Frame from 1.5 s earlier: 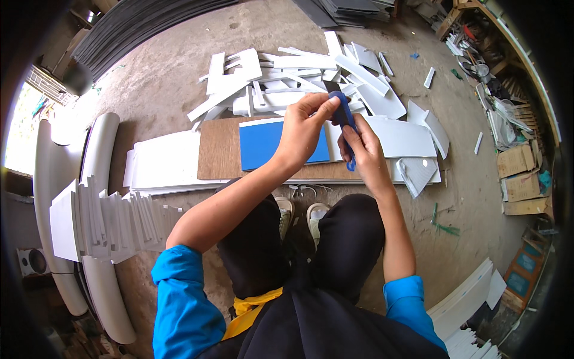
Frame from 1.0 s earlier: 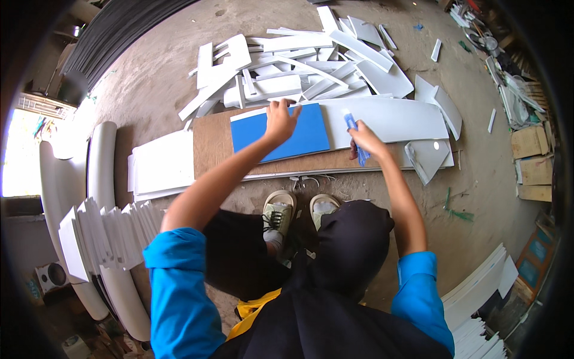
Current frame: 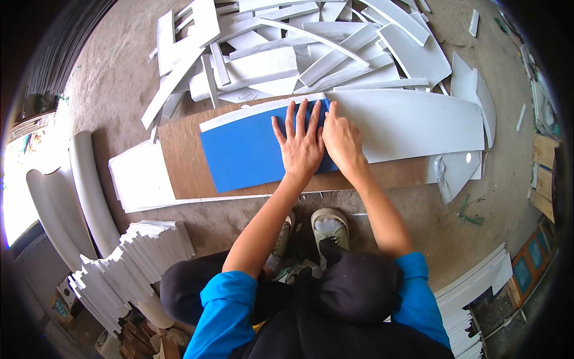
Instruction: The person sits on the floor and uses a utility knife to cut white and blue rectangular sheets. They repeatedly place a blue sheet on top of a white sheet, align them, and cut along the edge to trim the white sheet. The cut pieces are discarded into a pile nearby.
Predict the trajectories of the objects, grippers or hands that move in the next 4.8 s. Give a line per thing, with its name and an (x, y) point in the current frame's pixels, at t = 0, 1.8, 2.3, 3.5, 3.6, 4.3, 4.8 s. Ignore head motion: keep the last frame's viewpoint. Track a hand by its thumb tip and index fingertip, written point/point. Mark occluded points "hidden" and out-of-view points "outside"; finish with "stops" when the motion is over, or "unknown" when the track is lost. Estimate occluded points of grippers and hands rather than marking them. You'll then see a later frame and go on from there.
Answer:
blue utility knife: (327, 108) (327, 104) (341, 184) (331, 125) (332, 130) (342, 175) (330, 106)
left hand: (321, 129)/(319, 106) (319, 132)/(319, 104) (320, 126)/(319, 104) (321, 122)/(314, 98) stops
right hand: (327, 119)/(337, 107) (325, 113)/(334, 106) (343, 192)/(348, 184) (323, 113)/(332, 105) (325, 118)/(333, 112) (346, 188)/(350, 181) (327, 116)/(338, 108)

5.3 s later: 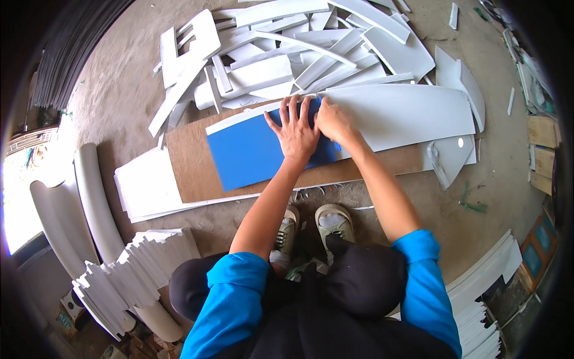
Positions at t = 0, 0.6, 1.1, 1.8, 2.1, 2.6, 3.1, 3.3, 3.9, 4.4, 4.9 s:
blue utility knife: (327, 126) (341, 172) (375, 132) (427, 104) (412, 72) (395, 162) (373, 162) (364, 160) (365, 155) (359, 147) (353, 143)
blue rectangular sheet: (268, 144) (268, 144) (275, 144) (289, 167) (291, 140) (273, 133) (270, 136) (269, 138) (269, 139) (272, 143) (273, 143)
long white foam sheet: (395, 117) (395, 117) (396, 114) (425, 121) (399, 70) (407, 79) (410, 81) (409, 81) (411, 79) (411, 82) (420, 89)
left hand: (318, 117)/(309, 98) (317, 115)/(306, 97) (318, 117)/(299, 90) (341, 163)/(342, 119) (345, 150)/(349, 122) (340, 144)/(337, 119) (339, 143)/(337, 120) (339, 143)/(336, 121) (341, 141)/(337, 120) (340, 143)/(336, 121) (335, 138)/(336, 122)
right hand: (320, 112)/(327, 107) (345, 184)/(347, 177) (373, 140)/(377, 139) (427, 104)/(421, 101) (414, 75)/(409, 69) (387, 174)/(405, 142) (368, 177)/(379, 169) (366, 174)/(370, 173) (369, 170)/(369, 173) (361, 154)/(361, 165) (357, 151)/(356, 163)

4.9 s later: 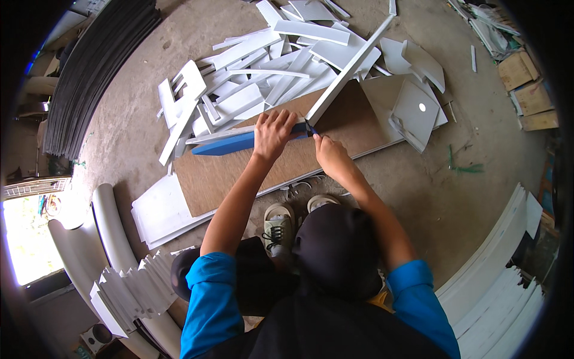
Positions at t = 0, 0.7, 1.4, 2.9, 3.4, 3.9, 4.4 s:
blue utility knife: (312, 131) (310, 129) (308, 133) (329, 134) (301, 119) (301, 118) (285, 126)
blue rectangular sheet: (248, 141) (247, 140) (247, 141) (214, 153) (195, 171) (196, 185) (226, 173)
long white foam sheet: (350, 71) (355, 73) (354, 73) (326, 66) (326, 66) (308, 81) (338, 73)
left hand: (297, 130)/(292, 117) (297, 131)/(293, 115) (300, 134)/(293, 118) (247, 138)/(229, 122) (237, 155)/(232, 133) (221, 167)/(212, 159) (245, 153)/(232, 126)
right hand: (315, 135)/(321, 147) (312, 131)/(317, 140) (311, 136)/(317, 146) (320, 114)/(321, 124) (294, 130)/(305, 130) (300, 102)/(315, 105) (266, 139)/(272, 122)

